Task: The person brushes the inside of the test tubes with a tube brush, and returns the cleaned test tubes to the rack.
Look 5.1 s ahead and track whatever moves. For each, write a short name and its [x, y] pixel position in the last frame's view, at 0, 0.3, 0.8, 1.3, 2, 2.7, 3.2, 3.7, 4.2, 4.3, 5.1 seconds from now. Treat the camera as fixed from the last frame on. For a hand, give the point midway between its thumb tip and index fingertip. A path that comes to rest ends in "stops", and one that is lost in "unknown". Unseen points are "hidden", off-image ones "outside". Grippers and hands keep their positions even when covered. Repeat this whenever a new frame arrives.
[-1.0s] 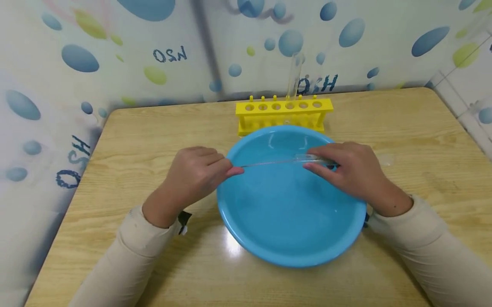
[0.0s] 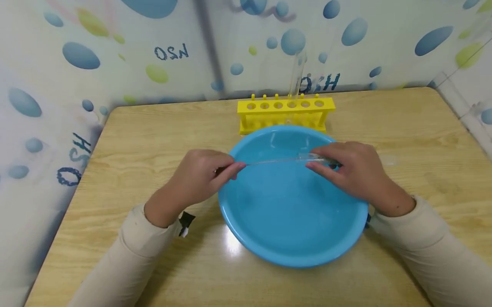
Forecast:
left hand: [233, 175] [232, 175] [228, 175] [224, 171] [225, 170] [228, 166] [231, 165] [226, 159] [228, 169] [228, 167] [229, 163]

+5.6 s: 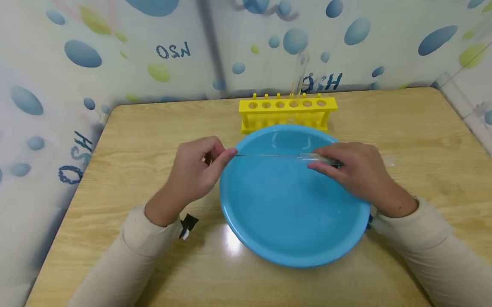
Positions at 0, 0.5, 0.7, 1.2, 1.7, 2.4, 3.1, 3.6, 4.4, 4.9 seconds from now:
left hand: [227, 158] [221, 150] [220, 154] [217, 150] [221, 156] [218, 158] [223, 172] [218, 162] [223, 161] [225, 161]

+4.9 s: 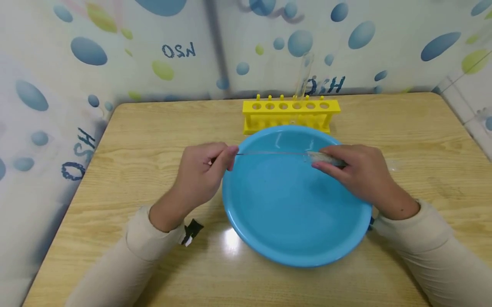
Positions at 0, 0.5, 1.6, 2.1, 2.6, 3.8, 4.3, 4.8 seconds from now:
left hand: [229, 160] [239, 179] [217, 159] [214, 160] [223, 150] [227, 156] [227, 153] [225, 149]

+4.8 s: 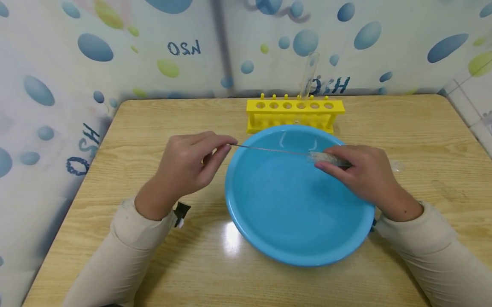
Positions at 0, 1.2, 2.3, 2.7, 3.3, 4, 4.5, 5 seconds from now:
left hand: [229, 147] [226, 162] [226, 162] [226, 162] [224, 160] [221, 157] [219, 159] [221, 154]

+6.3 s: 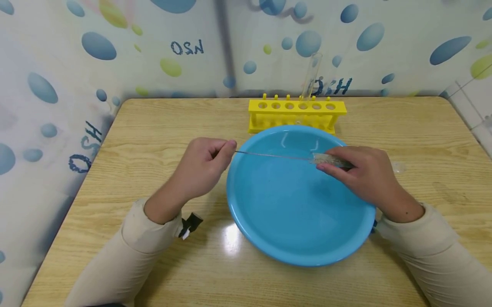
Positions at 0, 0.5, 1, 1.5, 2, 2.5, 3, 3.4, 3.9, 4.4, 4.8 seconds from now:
left hand: [222, 156] [231, 149] [233, 144] [233, 144] [233, 160] [232, 157] [228, 159] [227, 155] [225, 158] [224, 153] [228, 155]

